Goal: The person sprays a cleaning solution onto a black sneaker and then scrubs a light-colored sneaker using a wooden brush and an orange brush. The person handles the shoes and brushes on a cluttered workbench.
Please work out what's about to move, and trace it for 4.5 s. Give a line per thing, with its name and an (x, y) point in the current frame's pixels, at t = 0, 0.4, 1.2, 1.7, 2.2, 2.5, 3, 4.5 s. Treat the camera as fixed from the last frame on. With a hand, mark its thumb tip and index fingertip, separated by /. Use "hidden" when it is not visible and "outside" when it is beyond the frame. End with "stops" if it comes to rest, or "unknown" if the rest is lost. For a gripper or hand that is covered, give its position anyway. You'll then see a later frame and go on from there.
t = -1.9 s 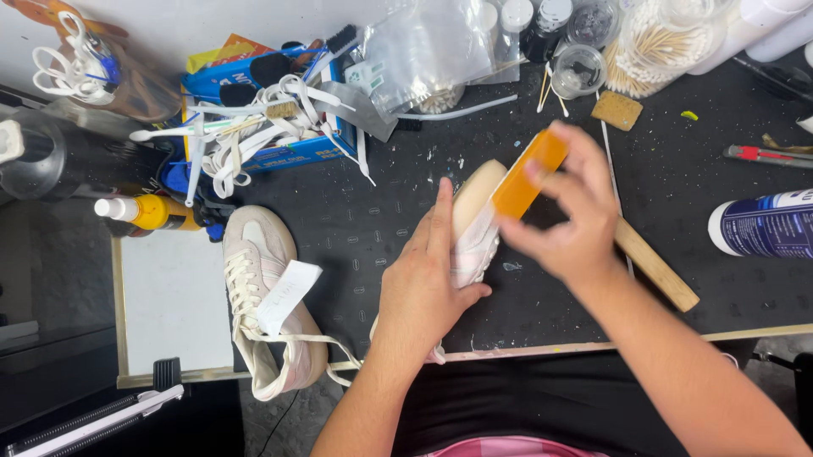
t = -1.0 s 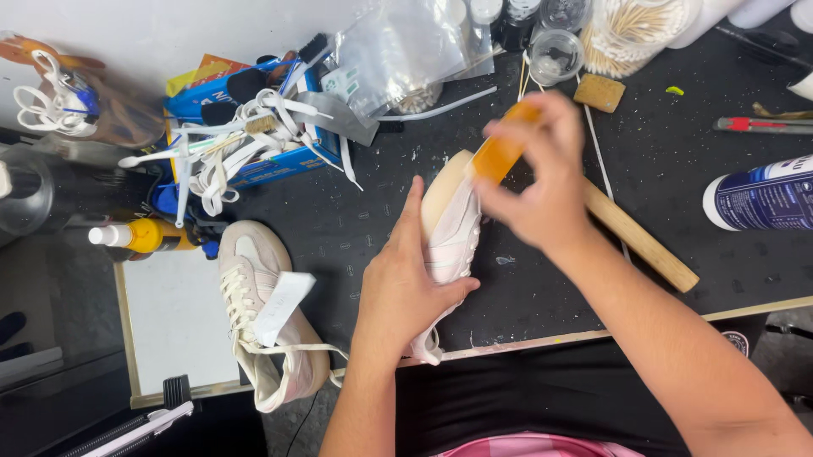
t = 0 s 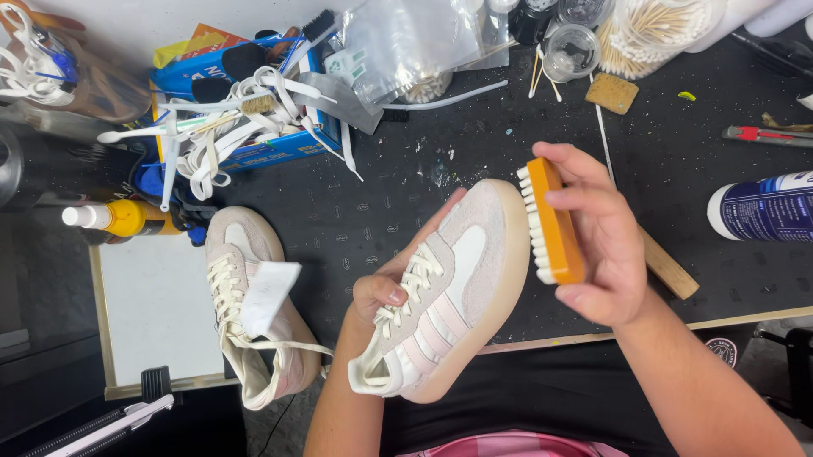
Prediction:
white and pale pink sneaker without a tag: (447, 292) (437, 276) (428, 242) (421, 253) (426, 251) (422, 254) stops
orange brush with white bristles: (551, 221) (548, 215) (535, 221) (513, 243) (534, 189) (522, 218) (548, 194) (521, 225)
left hand: (396, 299)/(465, 208) (420, 290)/(457, 189) (470, 278)/(446, 183) (461, 301)/(469, 197) stops
right hand: (563, 289)/(553, 199) (543, 272)/(541, 207) (523, 272)/(545, 222) (512, 278)/(515, 221) (510, 249)/(517, 194) (503, 264)/(512, 211) (512, 255)/(524, 206) (502, 270)/(520, 222)

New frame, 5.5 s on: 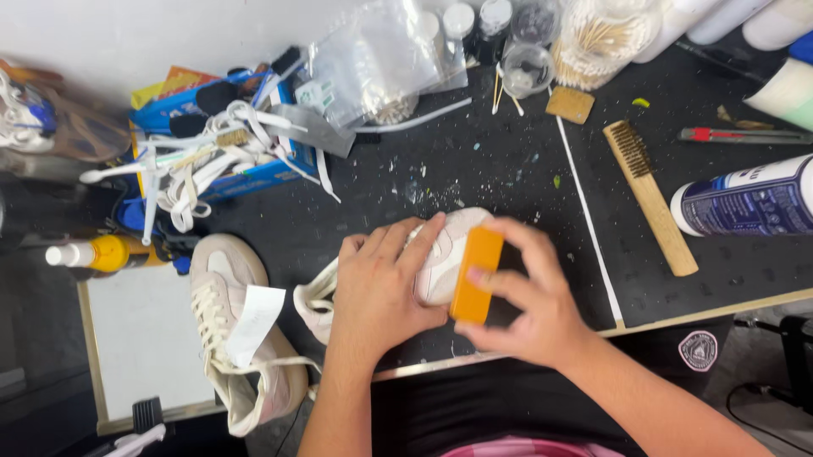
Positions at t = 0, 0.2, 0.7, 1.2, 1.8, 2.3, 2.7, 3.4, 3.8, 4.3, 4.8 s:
white and pale pink sneaker without a tag: (404, 269) (407, 264) (405, 266) (406, 269) (409, 265) (407, 269) (379, 241) (393, 246) (430, 218) (417, 216) (424, 221)
orange brush with white bristles: (476, 275) (525, 204) (491, 271) (496, 288) (545, 273) (524, 271) (526, 218) (490, 245) (490, 245) (490, 245) (489, 211)
left hand: (444, 307)/(441, 210) (446, 305)/(440, 208) (447, 310)/(443, 211) (447, 313)/(443, 213) (446, 311)/(440, 221) (445, 306)/(439, 245) (405, 281)/(432, 213) (418, 290)/(442, 220) (393, 280)/(316, 203) (406, 287)/(343, 242) (440, 311)/(376, 255)
right hand: (473, 295)/(485, 253) (502, 248)/(527, 207) (486, 307)/(488, 256) (491, 323)/(492, 277) (512, 320)/(540, 273) (502, 300)/(534, 253) (514, 258)/(520, 217) (492, 249)/(483, 205) (517, 206)/(509, 157) (524, 205)/(526, 152) (502, 245)/(512, 177)

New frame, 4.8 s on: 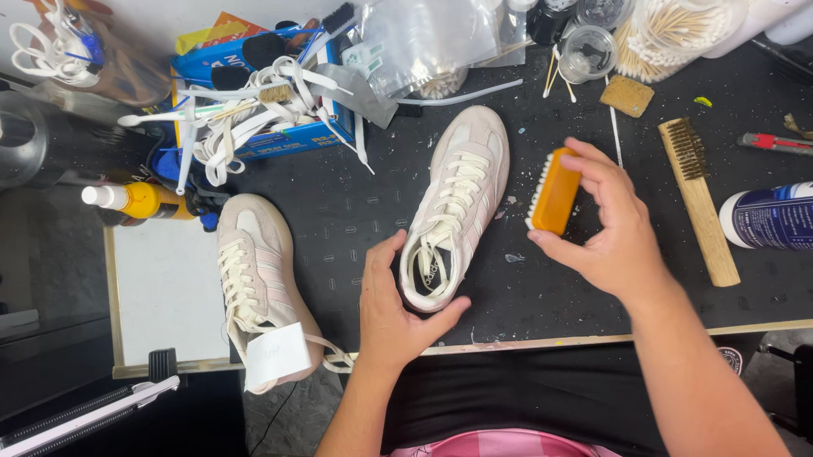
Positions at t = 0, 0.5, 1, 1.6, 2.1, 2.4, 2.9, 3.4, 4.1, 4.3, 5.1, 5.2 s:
white and pale pink sneaker without a tag: (457, 207) (459, 208) (455, 205) (458, 206) (480, 201) (480, 198) (486, 219) (460, 228) (453, 214) (446, 213) stops
orange brush with white bristles: (554, 193) (506, 210) (500, 187) (528, 182) (571, 244) (549, 310) (680, 309) (615, 234) outside (721, 249) (636, 223) (619, 259)
left hand: (462, 299)/(405, 236) (421, 279)/(426, 203) (419, 278)/(421, 206) (433, 290)/(429, 234) (497, 319)/(444, 262) (507, 305)/(452, 255) (506, 328)/(469, 255) (525, 288)/(486, 264) (486, 187)/(501, 202) (503, 188)/(518, 204) (546, 192)/(537, 199) (544, 190)/(535, 200)
right hand: (533, 241)/(554, 172) (477, 250)/(504, 196) (473, 235)/(508, 186) (496, 234)/(535, 187) (521, 283)/(559, 211) (488, 320)/(521, 250) (586, 291)/(581, 207) (581, 219)/(564, 168) (553, 266)/(593, 179) (533, 265)/(571, 190) (545, 261)/(583, 225) (532, 285)/(574, 247)

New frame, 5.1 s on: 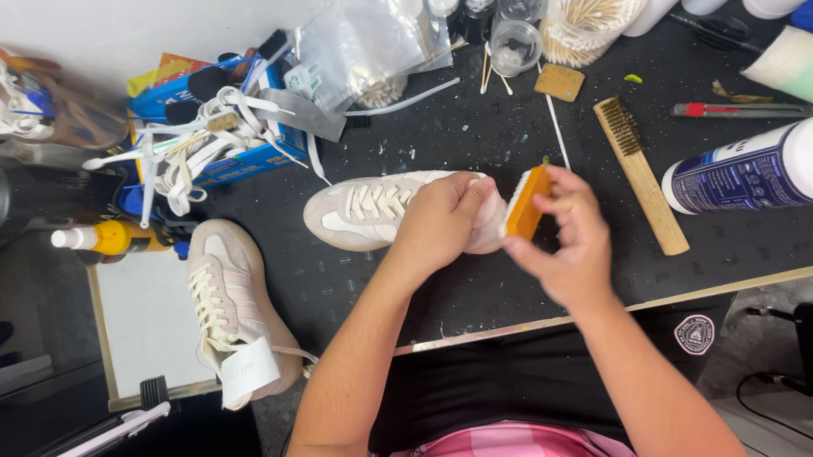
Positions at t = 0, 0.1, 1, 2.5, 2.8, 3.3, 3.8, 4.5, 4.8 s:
white and pale pink sneaker without a tag: (401, 212) (402, 215) (407, 213) (416, 229) (415, 238) stops
orange brush with white bristles: (525, 204) (511, 241) (508, 266) (492, 165) (491, 163) (477, 199) (473, 199) (496, 163) (495, 160)
left hand: (491, 186)/(489, 194) (490, 184)/(488, 195) (492, 182)/(492, 193) (461, 208)/(447, 184) (457, 211)/(457, 184) (449, 184)/(445, 188) (456, 180)/(446, 191) (456, 176)/(451, 188) (455, 177)/(452, 188)
right hand: (503, 251)/(532, 213) (493, 276)/(524, 235) (488, 299)/(520, 255) (481, 192)/(497, 144) (480, 195)/(500, 143) (455, 235)/(481, 179) (455, 233)/(480, 178) (460, 219)/(490, 165) (461, 214)/(492, 160)

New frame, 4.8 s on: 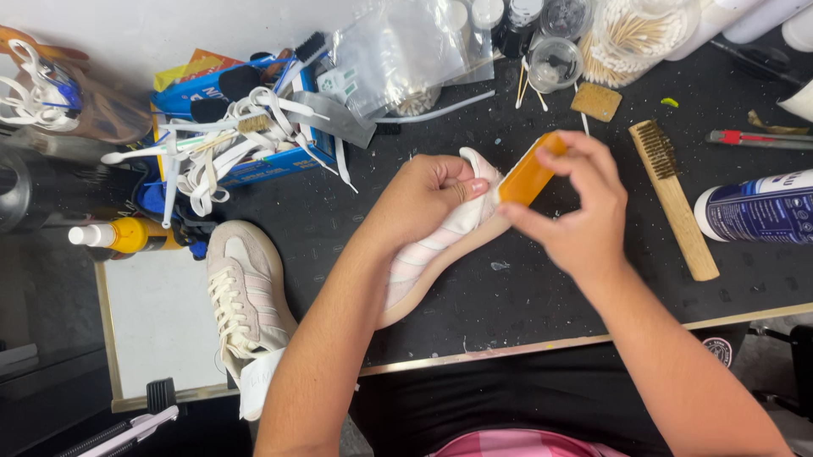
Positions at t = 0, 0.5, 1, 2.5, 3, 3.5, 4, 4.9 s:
white and pale pink sneaker without a tag: (434, 244) (429, 242) (436, 246) (427, 224) (430, 234) (429, 231) (481, 237) (469, 224)
orange brush with white bristles: (530, 171) (487, 224) (533, 167) (539, 246) (550, 249) (528, 300) (624, 322) (603, 302)
left hand: (485, 187)/(479, 197) (484, 183)/(480, 195) (484, 187)/(484, 199) (490, 215)/(489, 234) (492, 242)/(484, 259) (495, 247)/(494, 258) (525, 298)/(510, 295) (538, 296)/(522, 296)
right hand: (490, 225)/(527, 171) (480, 248)/(509, 197) (500, 216)/(535, 165) (506, 294)/(539, 228) (512, 310)/(541, 236) (509, 331)/(532, 269) (570, 399)/(621, 309) (597, 339)/(586, 293)

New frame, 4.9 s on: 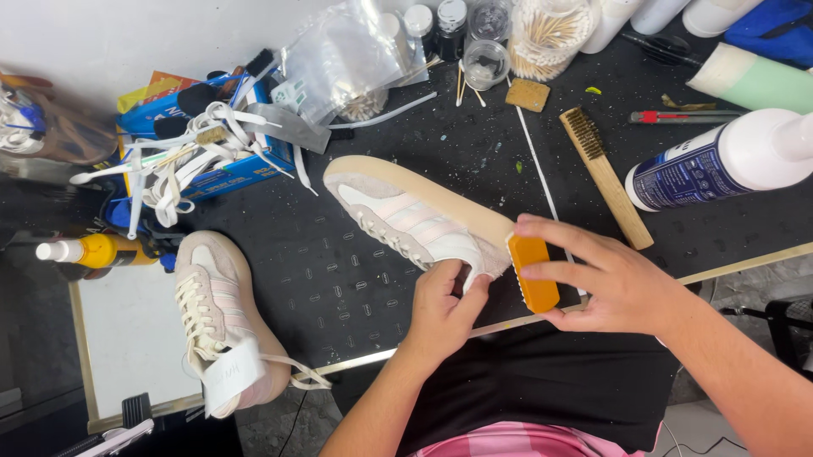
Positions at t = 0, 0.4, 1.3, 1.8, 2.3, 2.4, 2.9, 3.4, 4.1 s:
white and pale pink sneaker without a tag: (419, 218) (392, 213) (406, 191) (412, 196) (417, 194) (417, 195) (410, 201) (416, 195) (421, 184)
orange brush with white bristles: (532, 272) (472, 256) (502, 190) (502, 190) (502, 190) (502, 190) (502, 190) (492, 220) (526, 228)
left hand: (487, 278)/(474, 281) (459, 281)/(458, 269) (451, 239)/(448, 196) (498, 209)/(485, 177) (498, 195)/(486, 173) (484, 197)/(480, 186) (459, 235)/(465, 191) (466, 225)/(457, 188) (503, 200)/(488, 175)
right hand: (543, 312)/(521, 267) (491, 302)/(472, 257) (445, 285)/(481, 194) (446, 278)/(488, 195) (436, 276)/(477, 195) (436, 278)/(481, 201) (438, 273)/(466, 196) (495, 267)/(493, 218) (519, 239)/(537, 181)

